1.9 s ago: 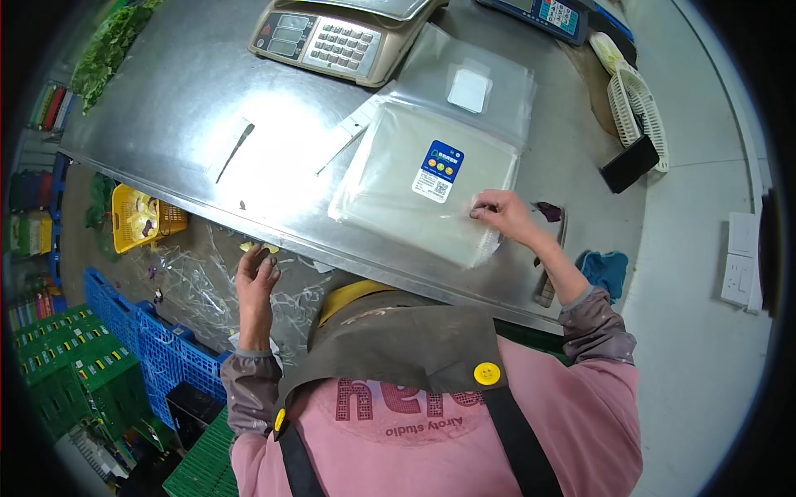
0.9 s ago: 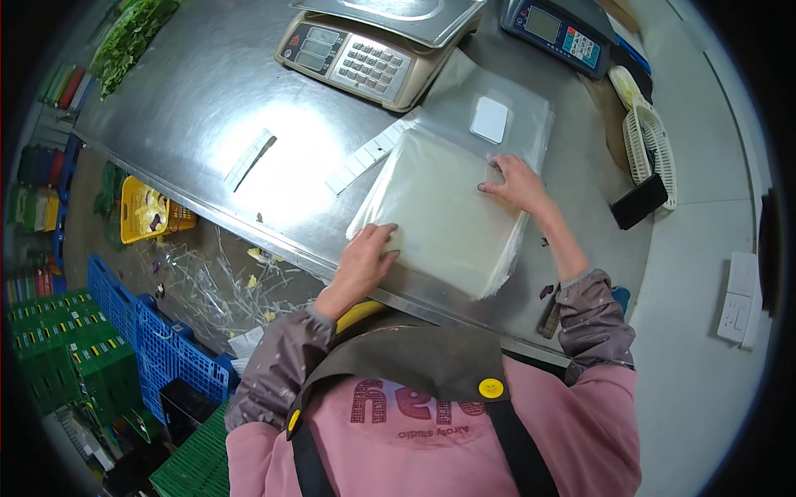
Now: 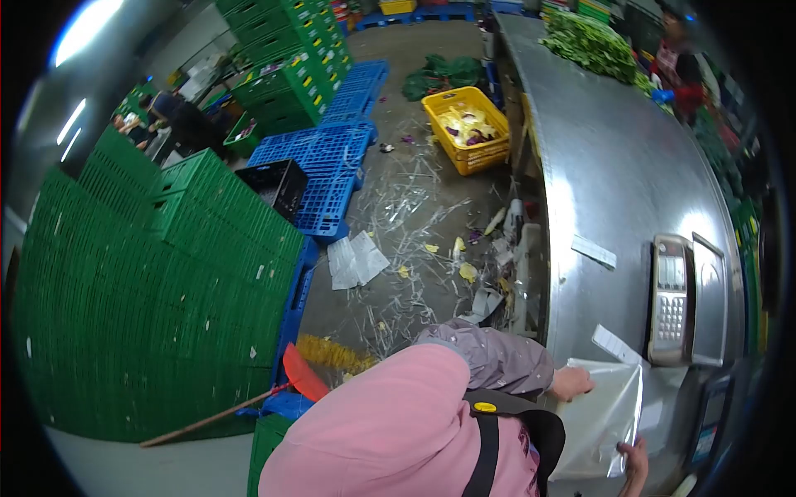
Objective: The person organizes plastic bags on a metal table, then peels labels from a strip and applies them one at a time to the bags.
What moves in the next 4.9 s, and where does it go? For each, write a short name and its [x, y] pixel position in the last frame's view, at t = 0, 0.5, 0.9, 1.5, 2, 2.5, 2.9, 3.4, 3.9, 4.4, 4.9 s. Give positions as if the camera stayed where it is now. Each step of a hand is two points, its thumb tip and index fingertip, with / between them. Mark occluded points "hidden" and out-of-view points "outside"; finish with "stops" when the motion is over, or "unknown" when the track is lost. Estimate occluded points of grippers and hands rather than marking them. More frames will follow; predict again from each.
thick stack of plain clear plastic bags: [599, 417] [628, 403] [616, 362] [564, 356] [539, 347] [532, 318] [544, 339] [510, 324] [472, 359] [478, 476] hidden
clear plastic bag with blue label: hidden hidden hidden [611, 377] [610, 375] [625, 418] [611, 408] stops
left hand: [567, 401]/[586, 387] [600, 370]/[603, 387] [588, 361]/[602, 359] [551, 340]/[555, 338] [526, 325]/[530, 330] [522, 302]/[528, 313] [535, 318]/[541, 322] [481, 304]/[486, 312] [457, 339]/[454, 344] [462, 360]/[466, 360] [454, 332]/[450, 332]
right hand: [623, 448]/[627, 437] [633, 463]/[647, 447] [637, 389]/[638, 373] [613, 396]/[618, 399] [608, 387]/[628, 389] [626, 421]/[627, 414] [588, 465]/[581, 452] [509, 370]/[517, 361] [463, 392]/[470, 387] [494, 481]/[497, 476] [553, 440]/[557, 436]

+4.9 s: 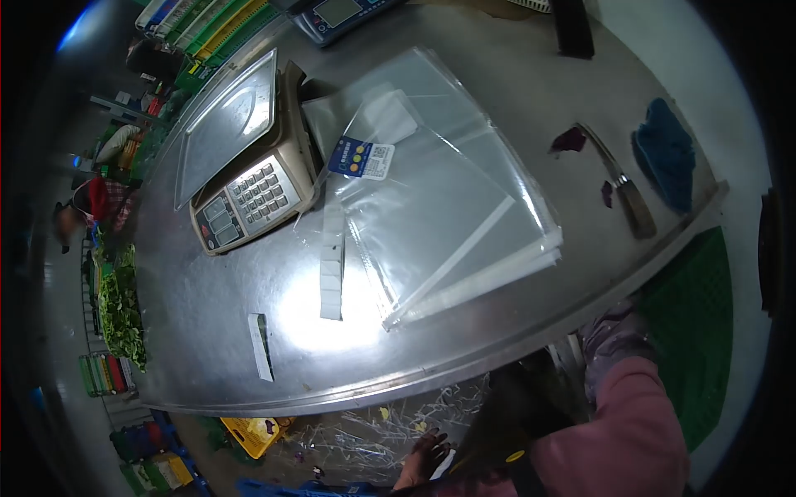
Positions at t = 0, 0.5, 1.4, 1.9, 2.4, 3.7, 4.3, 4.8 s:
clear plastic bag with blue label: [410, 205] [410, 205] [410, 205] [411, 181] [413, 196] [357, 183] [235, 224] [396, 154]
left hand: [430, 438]/[435, 432] [424, 435]/[428, 429] [402, 394]/[406, 376] [426, 289]/[415, 266] [412, 299]/[408, 288] [77, 274]/[55, 312] unknown
right hand: [497, 220]/[490, 212] [481, 253]/[477, 245] [529, 369]/[526, 357] [393, 92]/[408, 89] [379, 94]/[408, 106] [368, 172]/[349, 166] [360, 143]/[329, 143] [414, 49]/[408, 42]

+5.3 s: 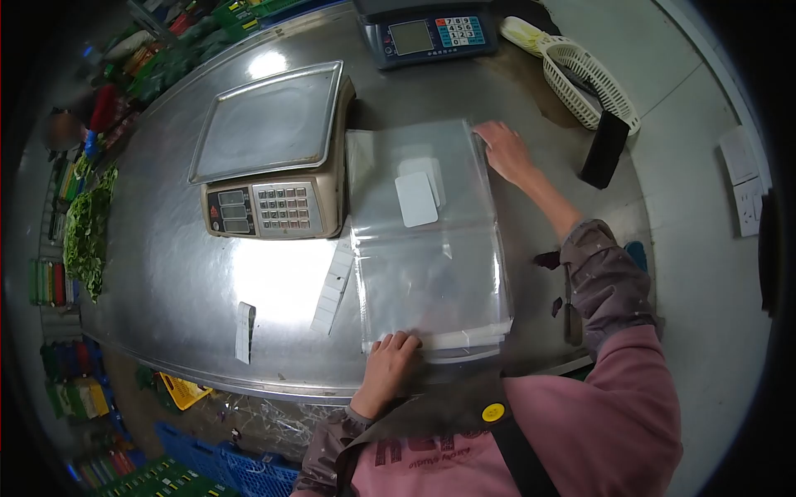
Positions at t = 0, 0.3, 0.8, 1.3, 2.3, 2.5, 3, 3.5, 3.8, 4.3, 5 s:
stack of clear bags with blue labels: [430, 234] [430, 234] [429, 237] [425, 303] [423, 311] stops
strip of small green stickers: [245, 332] [245, 332] [245, 332] [245, 332] [261, 326] [342, 352] [379, 374] [388, 348] [370, 376] [318, 371] [376, 387]
left hand: [416, 356]/[416, 344] [425, 313]/[419, 281] [425, 286]/[413, 245] [422, 319]/[415, 301] [257, 318]/[250, 300] [323, 337]/[311, 307] [368, 351]/[357, 317] [365, 390]/[366, 358] [379, 384]/[368, 350] [281, 373]/[284, 364] [382, 370]/[384, 364]
right hand: [482, 148]/[473, 133] [440, 152]/[438, 113] [448, 159]/[451, 144] [478, 313]/[472, 306] [442, 352]/[438, 334] [414, 358]/[404, 330] [398, 355]/[366, 356] [392, 330]/[394, 324] [376, 359]/[376, 340] [382, 361]/[377, 342] [394, 365]/[392, 347]

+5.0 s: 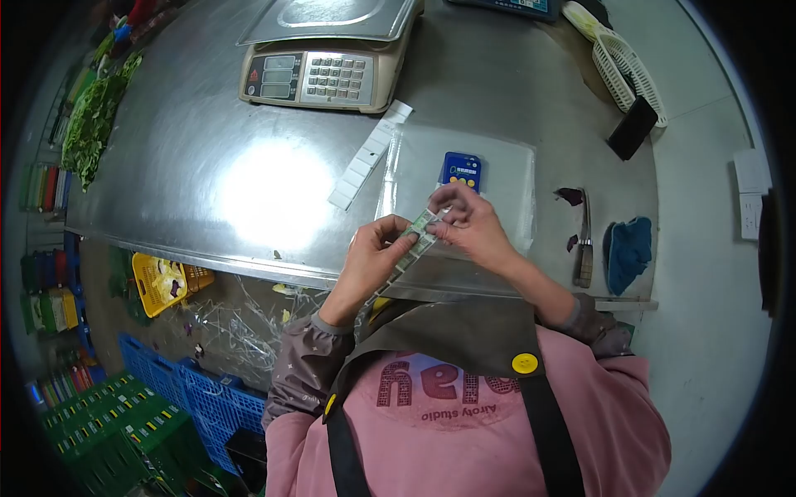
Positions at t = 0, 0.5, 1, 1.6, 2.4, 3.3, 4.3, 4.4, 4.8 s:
strip of small green stickers: [404, 255] [397, 256] [425, 261] [419, 244] [405, 250] [411, 253] stops
clear plastic bag with blue label: [460, 189] [460, 189] [460, 189] [460, 189] [461, 187] [471, 84] stops
left hand: [413, 237]/[414, 235] [424, 231]/[424, 219] [438, 249]/[433, 210] [435, 235]/[431, 208] [414, 219]/[420, 215] [426, 215]/[429, 193] [427, 208]/[428, 219] [427, 213]/[423, 220] [427, 216]/[421, 220]
right hand: [430, 231]/[432, 211] [447, 225]/[450, 215] [447, 209]/[452, 201] [470, 160]/[476, 159] [502, 205]/[499, 194] [448, 216]/[447, 194] [467, 188]/[472, 183] [470, 163]/[475, 161] [476, 156]/[484, 146]

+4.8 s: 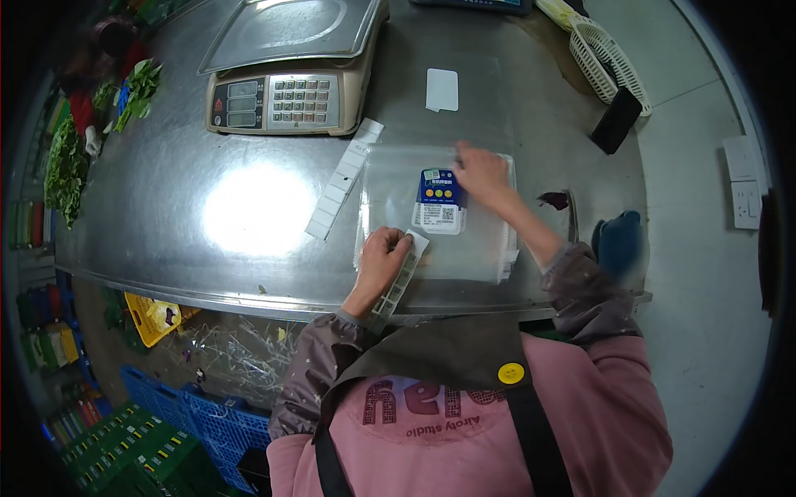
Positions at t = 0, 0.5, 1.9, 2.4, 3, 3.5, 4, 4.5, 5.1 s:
strip of small green stickers: [399, 280] [376, 290] [386, 300] [390, 295] [395, 283] [397, 279] [386, 301] [416, 284] [396, 275]
clear plastic bag with blue label: [438, 209] [440, 207] [440, 103] [440, 103] [440, 103] [440, 103] hidden hidden hidden
clear plastic bag with blue label: hidden hidden [440, 211] [440, 211] [440, 211] [441, 210] [455, 106] [443, 102] [443, 102]
left hand: [407, 239]/[402, 242] [381, 235]/[381, 227] [405, 247]/[403, 245] [413, 242]/[408, 246] [405, 240]/[396, 247] [403, 240]/[395, 245] [406, 257]/[405, 265] [426, 260]/[419, 259] [407, 248]/[404, 249]
right hand: [454, 170]/[462, 159] [490, 215]/[489, 208] [422, 258]/[424, 238] [431, 248]/[437, 231] [440, 173]/[446, 170] [489, 230]/[490, 209] [538, 117]/[533, 120] [434, 252]/[437, 242] [438, 175]/[445, 172]

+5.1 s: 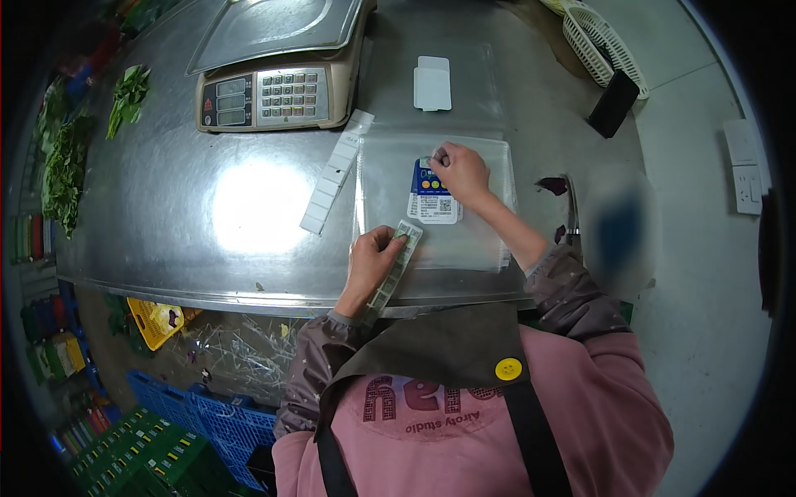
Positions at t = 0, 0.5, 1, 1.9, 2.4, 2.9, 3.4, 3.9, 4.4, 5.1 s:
strip of small green stickers: [393, 267] [392, 269] [368, 290] [381, 286] [392, 284] [390, 272] [386, 279] [378, 286] [397, 285] [385, 276]
clear plastic bag with blue label: [434, 199] [435, 196] [440, 82] [432, 89] [432, 89] [432, 89] [432, 89] hidden hidden hidden
clear plastic bag with blue label: hidden hidden [434, 198] [434, 198] [434, 198] [434, 198] [437, 197] [445, 86] [434, 87] [434, 87]
left hand: [402, 238]/[400, 240] [400, 236]/[402, 239] [378, 245]/[360, 196] [388, 228]/[388, 232] [401, 233]/[400, 239] [394, 231]/[390, 235] [390, 234]/[393, 236] [388, 238]/[392, 237] [408, 245]/[407, 244] [388, 235]/[384, 228]
right hand: [432, 163]/[439, 160] [491, 222]/[490, 201] [529, 80]/[526, 87] [404, 237]/[406, 221] [426, 243]/[429, 231] [439, 168]/[447, 162] [484, 225]/[483, 208] [520, 77]/[519, 79] [422, 223]/[423, 211] [439, 163]/[447, 156]

